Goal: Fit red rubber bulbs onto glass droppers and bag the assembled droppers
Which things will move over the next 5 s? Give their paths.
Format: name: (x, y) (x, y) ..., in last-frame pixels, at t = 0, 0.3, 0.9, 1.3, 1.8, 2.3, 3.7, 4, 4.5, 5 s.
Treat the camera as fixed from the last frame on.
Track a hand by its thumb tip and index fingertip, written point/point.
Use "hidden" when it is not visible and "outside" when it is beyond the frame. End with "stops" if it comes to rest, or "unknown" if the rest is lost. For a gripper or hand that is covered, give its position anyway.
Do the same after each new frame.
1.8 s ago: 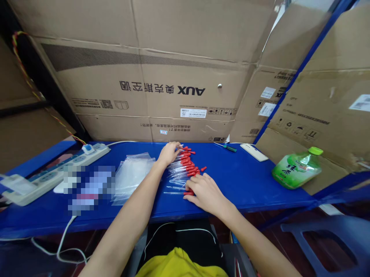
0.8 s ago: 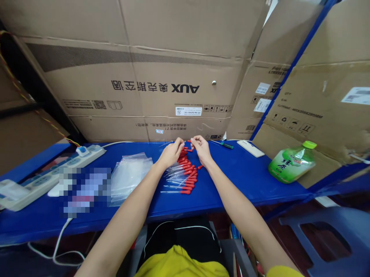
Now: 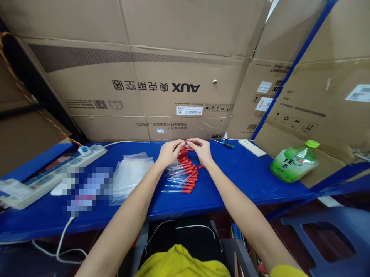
red rubber bulb: (201, 167) (201, 167) (201, 167) (201, 167) (201, 167) (201, 167) (201, 167) (201, 167) (201, 165) (197, 148)
left hand: (184, 144)/(187, 145) (184, 147)/(186, 148) (182, 145)/(183, 149) (183, 146)/(184, 150) (183, 145)/(185, 149) (183, 145)/(185, 147) (167, 141)/(169, 140) (166, 148)/(169, 148) (164, 150)/(165, 149) (165, 146)/(167, 143)
right hand: (187, 143)/(188, 141) (187, 146)/(186, 145) (189, 145)/(189, 143) (189, 146)/(190, 145) (188, 145)/(189, 144) (188, 146)/(188, 145) (186, 149)/(186, 148) (187, 149)/(185, 149) (202, 172)/(200, 168) (195, 148)/(196, 148)

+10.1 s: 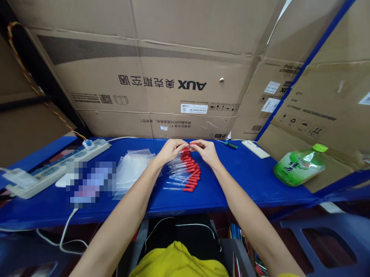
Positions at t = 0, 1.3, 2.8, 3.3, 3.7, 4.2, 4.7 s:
clear plastic bag: (134, 170) (134, 170) (134, 170) (145, 168) (175, 156) (186, 138) (185, 140)
left hand: (189, 145)/(191, 149) (189, 145)/(191, 148) (173, 141)/(172, 138) (156, 148)/(153, 147) (182, 145)/(186, 145) (184, 141)/(185, 136) (184, 141)/(185, 144)
right hand: (191, 146)/(190, 144) (192, 145)/(192, 144) (191, 145)/(188, 137) (193, 144)/(191, 138) (190, 143)/(186, 141) (191, 143)/(188, 141) (187, 146)/(185, 142)

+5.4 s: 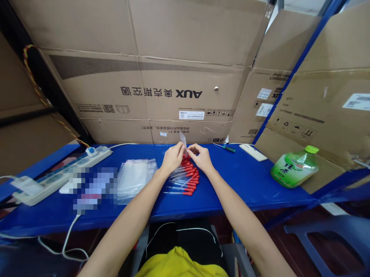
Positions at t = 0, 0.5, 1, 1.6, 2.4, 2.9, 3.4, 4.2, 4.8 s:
clear plastic bag: (183, 144) (181, 146) (182, 145) (189, 146) (189, 147) (185, 147) (182, 147) (179, 151) (175, 147)
left hand: (185, 147)/(185, 151) (186, 147)/(185, 151) (188, 152)/(188, 153) (187, 149)/(186, 153) (190, 149)/(187, 154) (176, 139)/(175, 145) (173, 136)/(177, 138) (177, 143)/(177, 139) (176, 143)/(177, 137)
right hand: (187, 151)/(187, 151) (186, 151)/(187, 150) (187, 150)/(188, 150) (191, 151)/(192, 155) (195, 150)/(193, 144) (190, 149)/(191, 144) (189, 147)/(194, 148) (184, 151)/(185, 150) (184, 151)/(184, 146)

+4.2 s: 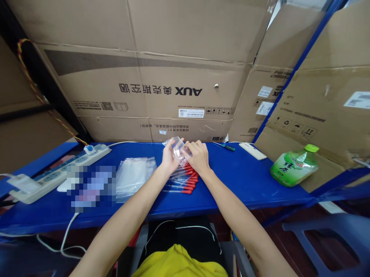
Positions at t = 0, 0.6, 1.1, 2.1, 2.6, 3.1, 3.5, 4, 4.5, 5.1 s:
clear plastic bag: (178, 149) (174, 145) (158, 145) (160, 146) (167, 147) (170, 145) (169, 144) (171, 144) (163, 143) (160, 144)
glass dropper with red bulb: hidden hidden (181, 161) (184, 144) (173, 151) (171, 151) (168, 150) (170, 150) (160, 147) (158, 147)
left hand: (177, 141)/(176, 138) (175, 141)/(176, 136) (155, 139)/(154, 138) (154, 140)/(154, 141) (164, 141)/(164, 140) (172, 142)/(171, 135) (169, 141)/(169, 136) (173, 142)/(171, 136) (162, 140)/(159, 133) (160, 141)/(157, 134)
right hand: (184, 149)/(185, 148) (183, 150)/(183, 145) (185, 164)/(184, 159) (191, 146)/(193, 147) (179, 154)/(177, 153) (178, 154)/(178, 155) (175, 156)/(174, 156) (177, 154)/(177, 155) (186, 160)/(187, 158) (187, 164)/(189, 161)

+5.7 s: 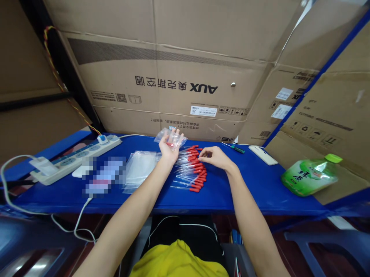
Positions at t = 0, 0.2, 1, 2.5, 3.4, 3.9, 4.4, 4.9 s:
clear plastic bag: (171, 139) (170, 139) (181, 140) (171, 140) (181, 141) (183, 141) (177, 140) (170, 141)
glass dropper with red bulb: (168, 142) (167, 143) (178, 145) (169, 143) (179, 145) (181, 145) (175, 143) (169, 142)
glass dropper with red bulb: (191, 157) (196, 146) (182, 146) (172, 143) (181, 144) (183, 145) (177, 143) (170, 141)
glass dropper with red bulb: hidden hidden hidden (196, 146) (184, 147) (185, 147) (178, 145) (171, 144)
left hand: (170, 136)/(167, 129) (169, 135)/(167, 129) (183, 139)/(182, 133) (173, 137)/(170, 131) (185, 140)/(183, 133) (187, 141)/(186, 132) (179, 139)/(181, 131) (173, 138)/(169, 133)
right hand: (198, 159)/(200, 159) (203, 148)/(205, 149) (190, 151)/(187, 150) (203, 147)/(206, 148) (191, 150)/(188, 149) (192, 149)/(191, 150) (196, 151)/(196, 151) (200, 169)/(202, 165)

